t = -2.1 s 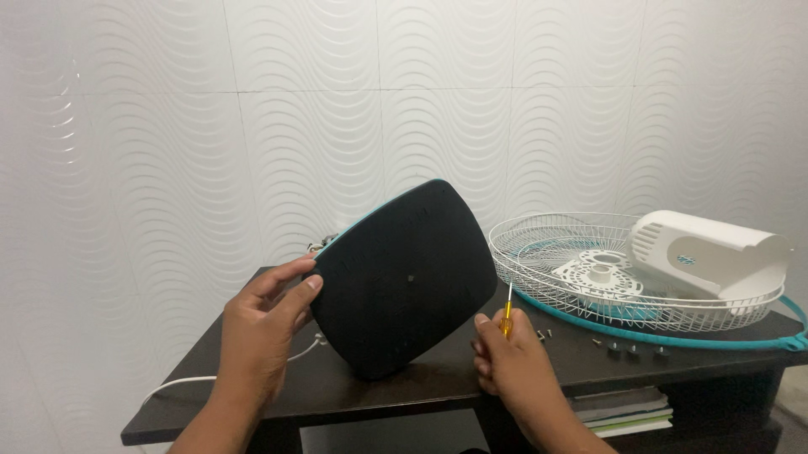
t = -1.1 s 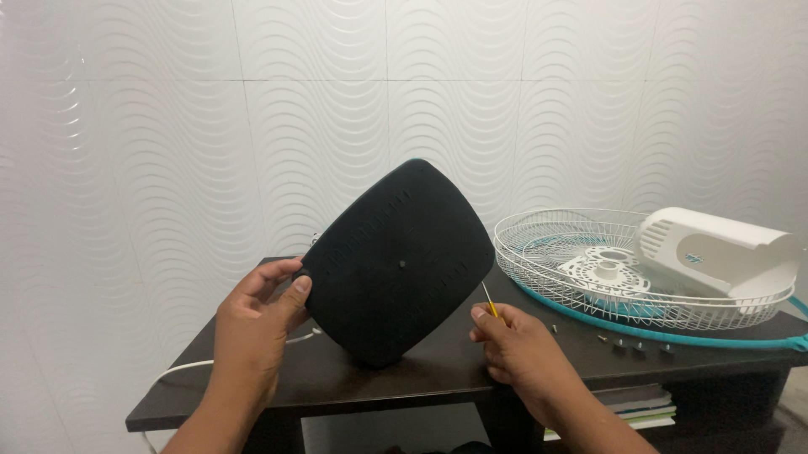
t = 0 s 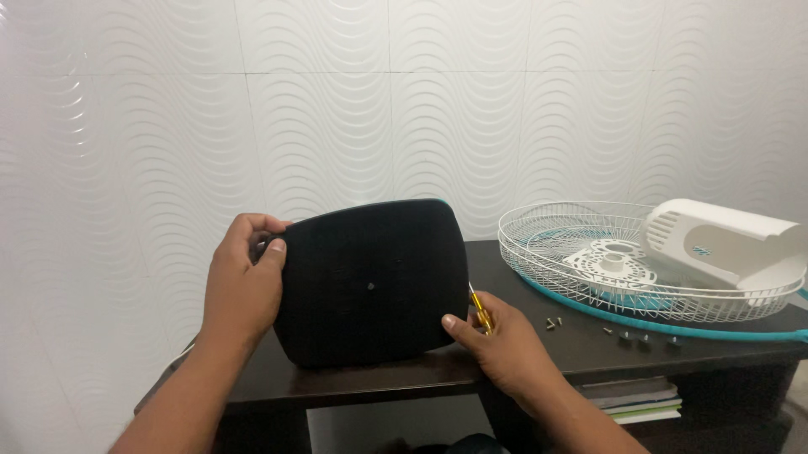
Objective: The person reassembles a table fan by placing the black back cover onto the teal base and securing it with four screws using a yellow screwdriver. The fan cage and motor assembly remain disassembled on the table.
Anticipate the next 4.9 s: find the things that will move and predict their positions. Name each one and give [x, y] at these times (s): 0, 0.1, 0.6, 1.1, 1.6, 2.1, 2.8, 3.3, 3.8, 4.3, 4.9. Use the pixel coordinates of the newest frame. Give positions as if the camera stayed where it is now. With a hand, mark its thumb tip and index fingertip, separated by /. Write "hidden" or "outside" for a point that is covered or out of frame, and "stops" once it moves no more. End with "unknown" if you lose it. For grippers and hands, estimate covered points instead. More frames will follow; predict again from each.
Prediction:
fan base with black cover: [370, 284] [364, 285] [356, 298] [357, 296] [362, 297] [363, 299] stops
yellow screwdriver: [480, 310] [476, 311] [473, 323] [468, 322] [473, 322] [483, 325] [647, 322] [636, 300] [583, 299] [579, 280] [487, 225]
black rubber foot with screw: [625, 339] [625, 339] [625, 339] [625, 339] [625, 339] [625, 339] [625, 339] [600, 307] [551, 294] [537, 289] [451, 231]
left hand: [278, 241]/[285, 230] [283, 255]/[283, 219] [432, 243]/[424, 208] [425, 252]/[424, 213] [437, 260]/[416, 215] [441, 261]/[422, 215] [445, 263]/[426, 224] [444, 262]/[425, 224] [446, 263]/[425, 227] [447, 263]/[425, 221] [445, 261]/[421, 230]
right hand: [445, 315]/[470, 333] [441, 316]/[466, 334] [435, 339]/[451, 332] [425, 367]/[452, 298] [436, 342]/[459, 310] [452, 329]/[470, 341] [644, 341]/[651, 335] [609, 308]/[612, 327] [567, 296]/[545, 297] [556, 291]/[546, 294] [460, 234]/[458, 239]

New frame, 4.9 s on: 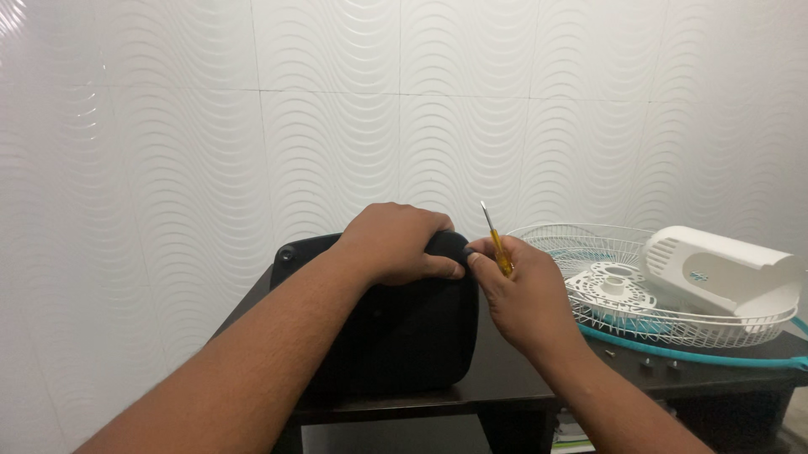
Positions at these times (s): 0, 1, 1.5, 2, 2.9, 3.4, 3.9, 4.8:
yellow screwdriver: [499, 247] [500, 235] [492, 250] [493, 244] [529, 264] [516, 264] stops
left hand: [457, 281]/[433, 249] [459, 282]/[430, 251] [458, 281]/[429, 254] [460, 271]/[437, 251] [454, 258]/[443, 249] stops
right hand: [474, 255]/[470, 260] [467, 249]/[480, 228] [463, 252]/[454, 247] [465, 249]/[456, 245] [513, 265]/[524, 250] [494, 267]/[503, 252] [487, 261]/[505, 254] [484, 265]/[504, 257]

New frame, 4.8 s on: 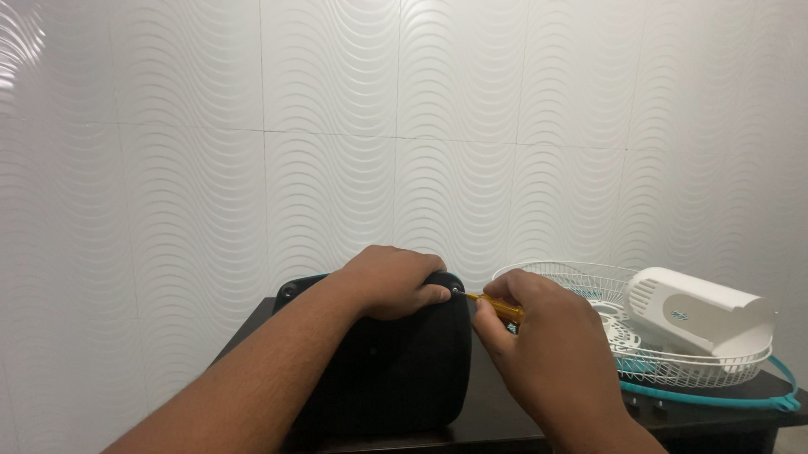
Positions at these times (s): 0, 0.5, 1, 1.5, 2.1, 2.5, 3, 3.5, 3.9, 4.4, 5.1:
yellow screwdriver: [497, 305] [493, 303] [493, 302] [503, 310] [504, 304] [493, 299] [494, 317] [477, 300] [487, 309] stops
right hand: [474, 305]/[493, 297] [465, 304]/[488, 296] [478, 306]/[505, 291] [487, 301]/[514, 314] [488, 303]/[518, 317] [488, 315]/[505, 292] [481, 319]/[508, 295] [483, 302]/[515, 335] [482, 318]/[505, 316] [484, 330]/[507, 320] [490, 330]/[507, 314]

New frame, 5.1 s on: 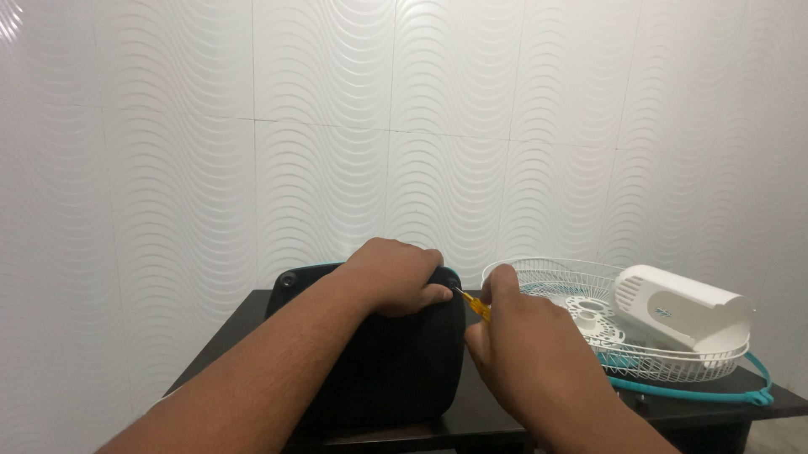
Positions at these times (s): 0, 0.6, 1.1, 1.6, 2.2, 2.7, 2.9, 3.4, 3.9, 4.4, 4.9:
yellow screwdriver: [478, 306] [490, 300] [484, 297] [486, 306] [481, 293] [478, 293] [478, 295] [478, 296] [468, 291] [485, 298] [473, 289]
right hand: [481, 324]/[498, 309] [475, 294]/[499, 303] [487, 308]/[500, 309] [479, 318]/[498, 306] [483, 297]/[473, 283] [476, 298]/[474, 288] [466, 300]/[483, 295] [465, 305]/[487, 290] [472, 296]/[496, 303] [479, 309]/[502, 299] [478, 300]/[500, 310]

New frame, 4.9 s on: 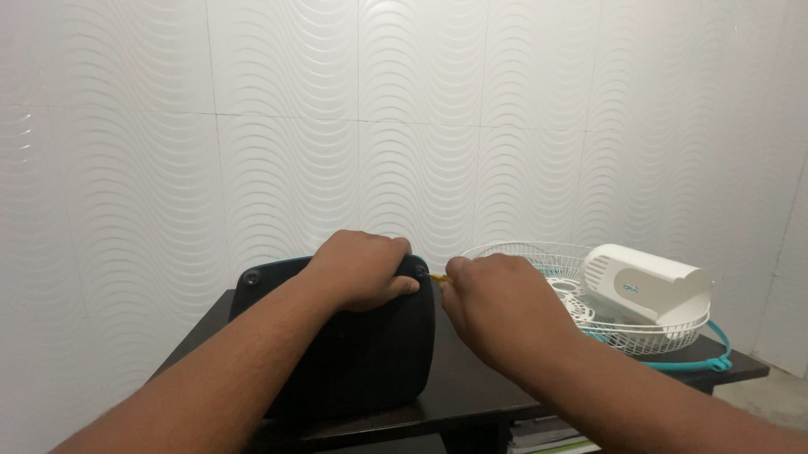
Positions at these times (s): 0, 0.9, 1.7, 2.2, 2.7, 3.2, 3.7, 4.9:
fan base with black cover: [338, 334] [339, 334] [334, 334] [334, 334] [335, 331] [336, 327] [335, 329] [332, 317]
yellow screwdriver: [439, 277] [434, 277] [427, 274] [428, 272] [431, 272] [427, 270] [430, 274] [452, 354]
left hand: [414, 290]/[390, 269] [410, 302]/[386, 266] [408, 299]/[384, 264] [408, 300]/[383, 264] [408, 298]/[385, 264] [407, 297]/[383, 267] [408, 296]/[385, 263] [202, 396]/[225, 394]
right hand: [444, 288]/[467, 297] [437, 280]/[454, 294] [440, 286]/[447, 285] [434, 274]/[442, 295] [439, 287]/[442, 283] [431, 271]/[439, 283] [437, 270]/[434, 289] [451, 357]/[461, 386]

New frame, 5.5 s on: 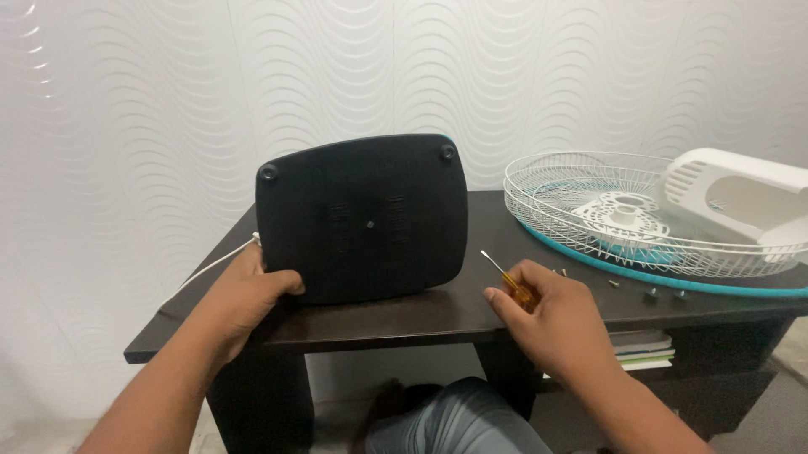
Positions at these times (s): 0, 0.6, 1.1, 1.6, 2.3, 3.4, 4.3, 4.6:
yellow screwdriver: [514, 285] [711, 301] [660, 286] [634, 305] [611, 286] [546, 285] [517, 253] [505, 273]
black rubber foot with screw: [650, 295] [650, 295] [647, 298] [609, 306] [574, 286] [502, 294] [466, 281] [461, 283]
small silver screw: hidden hidden hidden hidden [540, 298] hidden [482, 277] [468, 284]
left hand: [302, 283]/[296, 255] [316, 271]/[291, 263] [317, 270]/[292, 265] [316, 270]/[296, 263] [313, 270]/[294, 261] [494, 304]/[496, 286] [466, 290]/[466, 275] [466, 292]/[465, 281]
right hand: [494, 295]/[518, 304] [681, 305]/[696, 289] [653, 301]/[663, 287] [614, 308]/[622, 303] [581, 285]/[581, 288] [517, 281]/[514, 305] [488, 266]/[486, 281] [476, 287]/[472, 293]

